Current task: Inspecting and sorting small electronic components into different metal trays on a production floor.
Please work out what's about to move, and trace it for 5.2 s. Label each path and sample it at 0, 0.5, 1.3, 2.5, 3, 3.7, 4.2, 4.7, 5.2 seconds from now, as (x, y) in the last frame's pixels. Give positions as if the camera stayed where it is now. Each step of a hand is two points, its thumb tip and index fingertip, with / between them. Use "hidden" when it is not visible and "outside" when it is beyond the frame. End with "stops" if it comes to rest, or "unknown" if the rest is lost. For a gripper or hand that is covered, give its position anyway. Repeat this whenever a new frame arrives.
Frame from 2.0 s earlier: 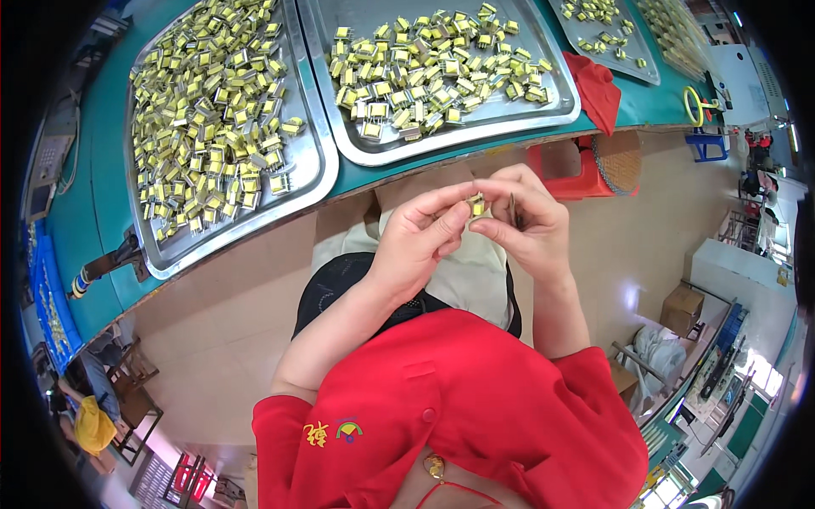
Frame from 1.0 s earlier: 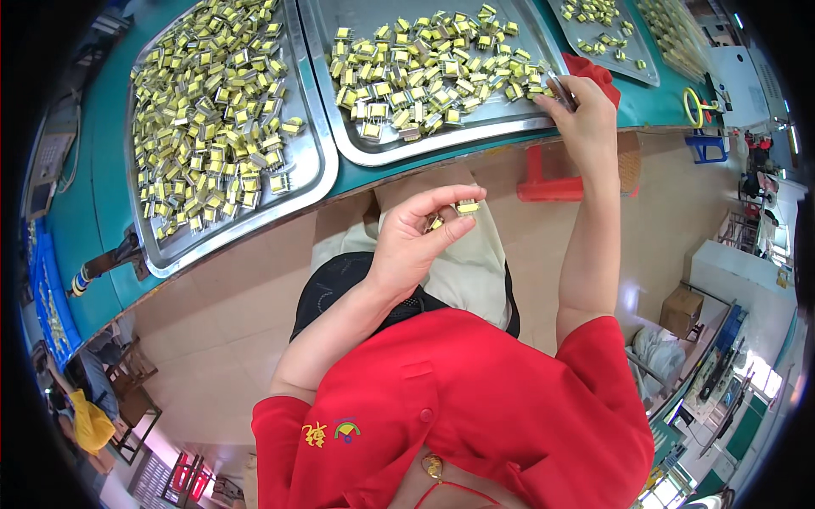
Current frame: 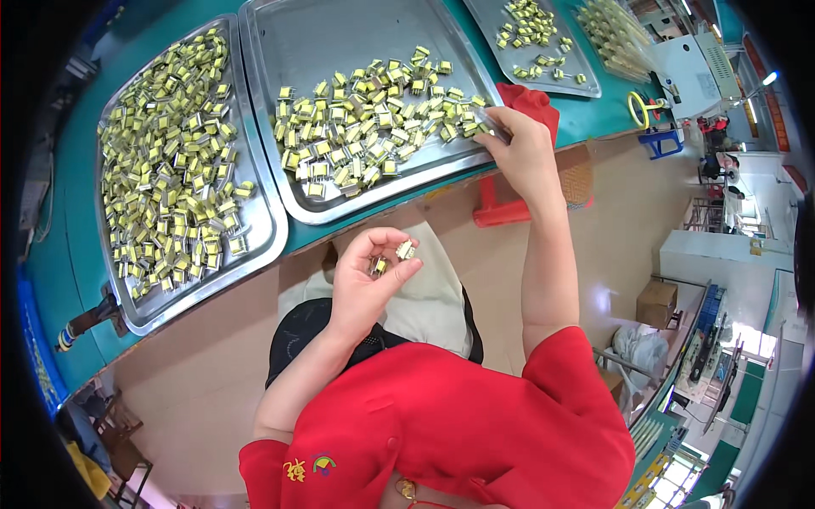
metal tweezers: (494, 125) (470, 229) (474, 239) (461, 246) (462, 246) (455, 248) (454, 256) (456, 265) (458, 255)
handful of small yellow transformers: (392, 258) (388, 260) (389, 263) (401, 264) (399, 263) (398, 261) (401, 263) (406, 268) (407, 261)
small yellow transformer: (472, 129) (431, 249) (429, 247) (420, 252) (420, 249) (421, 252) (424, 256) (428, 262) (430, 253)
left hand: (414, 266)/(406, 238) (425, 266)/(421, 230) (418, 261)/(418, 237) (422, 265)/(432, 234) (422, 264)/(428, 230) (417, 262)/(422, 234) (419, 268)/(427, 235) (424, 273)/(435, 243) (424, 265)/(436, 236)
right hand: (485, 137)/(492, 114) (444, 248)/(435, 214) (435, 265)/(435, 234) (428, 261)/(431, 238) (433, 260)/(435, 234) (434, 271)/(478, 244) (433, 270)/(483, 255) stops

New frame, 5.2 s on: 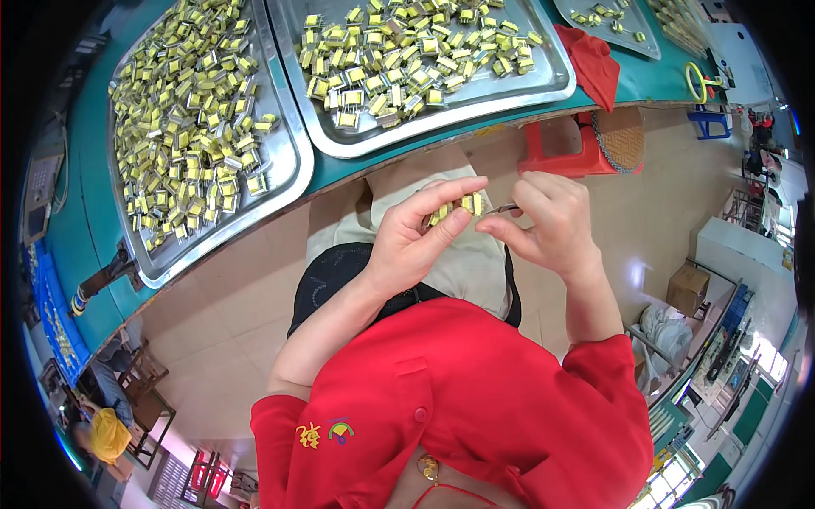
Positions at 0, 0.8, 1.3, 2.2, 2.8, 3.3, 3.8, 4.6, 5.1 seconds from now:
metal tweezers: (504, 209) (586, 105) (587, 123) (601, 114) (602, 124) (623, 119) (545, 66) (518, 179) (522, 191)
handful of small yellow transformers: (447, 210) (446, 198) (447, 202) (534, 146) (589, 62) (583, 58) (438, 229) (420, 207) (427, 210)
small yellow transformer: (474, 204) (456, 194) (458, 198) (556, 145) (595, 60) (587, 55) (449, 215) hidden hidden
small yellow transformer: hidden hidden hidden hidden hidden hidden (516, 66) (474, 187) (475, 191)
left hand: (466, 216)/(481, 184) (450, 205)/(462, 182) (451, 208)/(464, 184) (553, 149)/(561, 136) (595, 55)/(593, 62) (582, 49)/(587, 55) (435, 196)/(467, 213) (453, 192)/(465, 182) (459, 200)/(464, 185)
right hand: (481, 225)/(529, 211) (596, 143)/(587, 105) (594, 145)/(586, 105) (600, 126)/(599, 99) (609, 149)/(609, 113) (615, 117)/(617, 98) (527, 77)/(536, 55) (476, 200)/(474, 166) (475, 208)/(479, 170)

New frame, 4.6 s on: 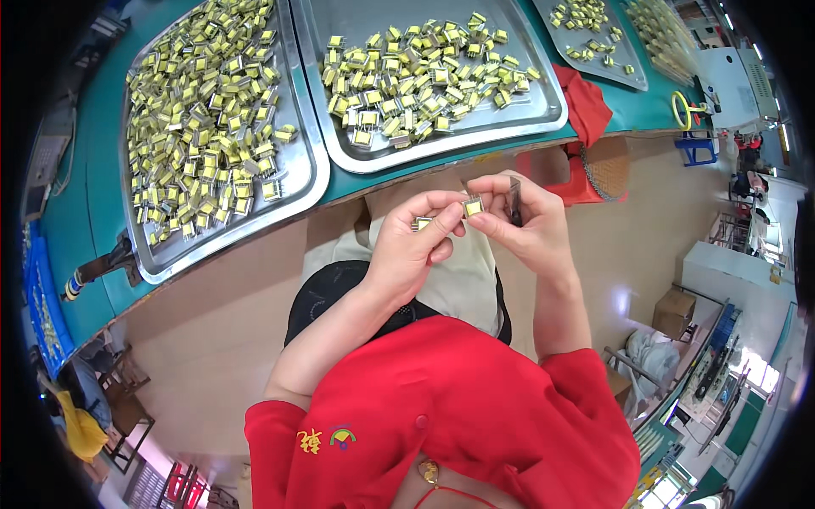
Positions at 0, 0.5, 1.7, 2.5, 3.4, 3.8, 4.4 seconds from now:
metal tweezers: (514, 201) (518, 211) (517, 215) (512, 219) (500, 221) stops
handful of small yellow transformers: (423, 224) (429, 226) (443, 225) stops
left hand: (455, 211)/(465, 202) (460, 218)/(465, 204) (462, 229)/(472, 199) (458, 222)/(464, 191) (460, 227)/(467, 193) stops
right hand: (475, 220)/(474, 187) (474, 227)/(479, 191) (477, 230)/(485, 197) (501, 217)/(506, 222) (478, 225)/(518, 236) (481, 222)/(515, 235) (481, 222)/(510, 236)

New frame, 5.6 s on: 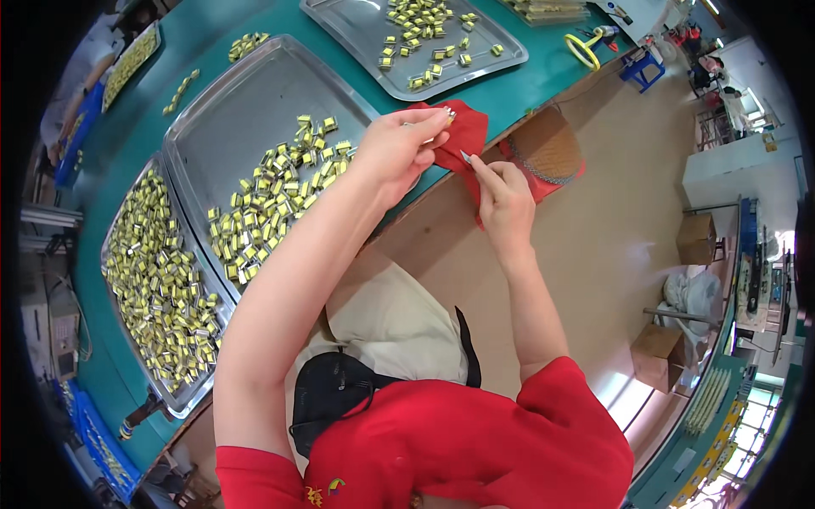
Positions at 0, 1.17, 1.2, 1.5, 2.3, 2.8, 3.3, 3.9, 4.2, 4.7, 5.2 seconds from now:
metal tweezers: (467, 158) (517, 190) (515, 187) (449, 224) (363, 297) (364, 286) (365, 276) (355, 269) (365, 279) (293, 308) (304, 313)
handful of small yellow transformers: (443, 123) (437, 125) (433, 125) (367, 250) (328, 320) (279, 288) (139, 335) (139, 336) (148, 345) (256, 349) (269, 359)
small yellow transformer: (450, 115) (444, 115) (441, 119) (395, 237) (332, 307) (279, 275) (130, 315) (129, 316) (139, 324) (267, 329) (282, 338)
left hand: (442, 114)/(446, 117) (433, 114)/(442, 114) (428, 119)/(438, 116) (372, 244)/(389, 204) (314, 312)/(331, 282) (255, 290)/(268, 261) (133, 324)/(127, 310) (135, 324)/(128, 314) (148, 327)/(138, 318) (280, 343)/(257, 323) (295, 353)/(274, 330)
right hand: (485, 176)/(475, 159) (505, 194)/(501, 189) (503, 195)/(500, 189) (424, 244)/(425, 215) (340, 320)/(332, 296) (356, 280)/(347, 271) (350, 275)/(347, 278) (344, 277)/(340, 277) (349, 280)/(345, 281) (282, 331)/(273, 320) (293, 334)/(297, 331)

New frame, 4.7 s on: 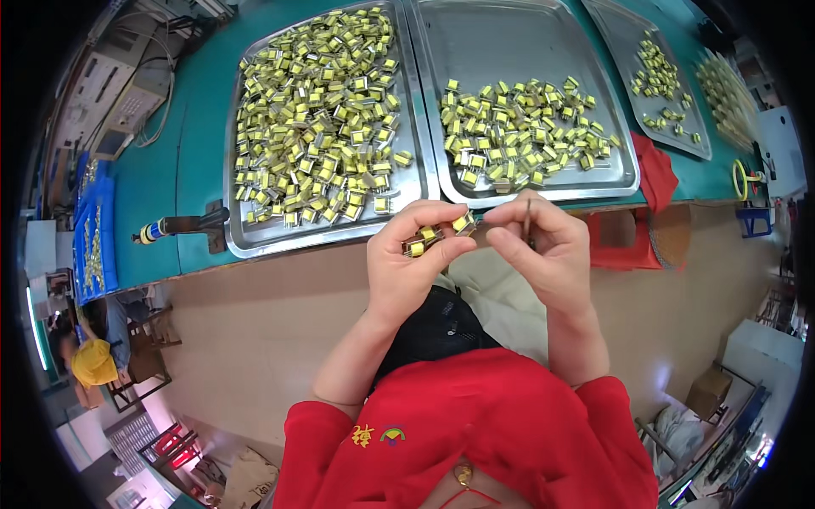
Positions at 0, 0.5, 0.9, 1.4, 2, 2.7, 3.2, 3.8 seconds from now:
metal tweezers: (527, 223) (519, 233) (535, 225) (530, 237) (529, 245) (497, 224) (497, 238) (526, 239)
handful of small yellow transformers: (433, 237) (439, 255) (440, 254) (445, 260) (452, 266) (439, 255) stops
small yellow transformer: (463, 224) (473, 243) (474, 243) (478, 248) (481, 250) (471, 239) stops
left hand: (467, 246)/(458, 213) (473, 264)/(474, 230) (474, 262)/(473, 232) (479, 265)/(479, 236) (482, 266)/(483, 238) (467, 252)/(466, 228) (472, 256)/(467, 229) (461, 241)/(469, 224)
right hand: (494, 236)/(492, 220) (491, 245)/(495, 245) (505, 234)/(501, 231) (500, 248)/(494, 241) (502, 252)/(499, 245) (515, 240)/(514, 224) (513, 247)/(509, 229) (507, 245)/(509, 220)

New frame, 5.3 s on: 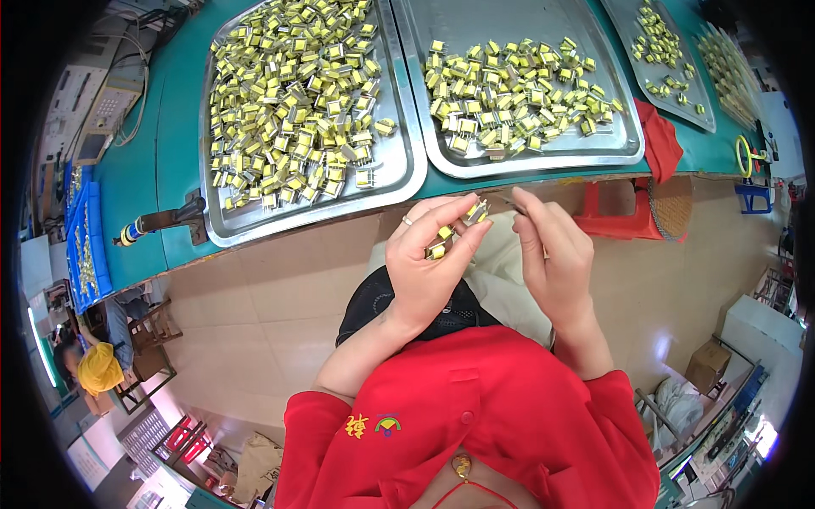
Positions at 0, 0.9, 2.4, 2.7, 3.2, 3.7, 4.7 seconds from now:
metal tweezers: (517, 207) (546, 216) (523, 209) (526, 205) (528, 205) (529, 208) (547, 214)
left hand: (480, 229)/(473, 200) (484, 231)/(479, 205) (478, 223)/(470, 198) (474, 219)/(476, 194) (470, 219)/(477, 187) (472, 221)/(481, 191) (190, 107)/(191, 97)
right hand: (524, 218)/(522, 192) (525, 221)/(526, 194) (495, 223)/(488, 185) (492, 217)/(489, 187) (485, 229)/(489, 202) (487, 232)/(493, 204) (524, 211)/(526, 202)

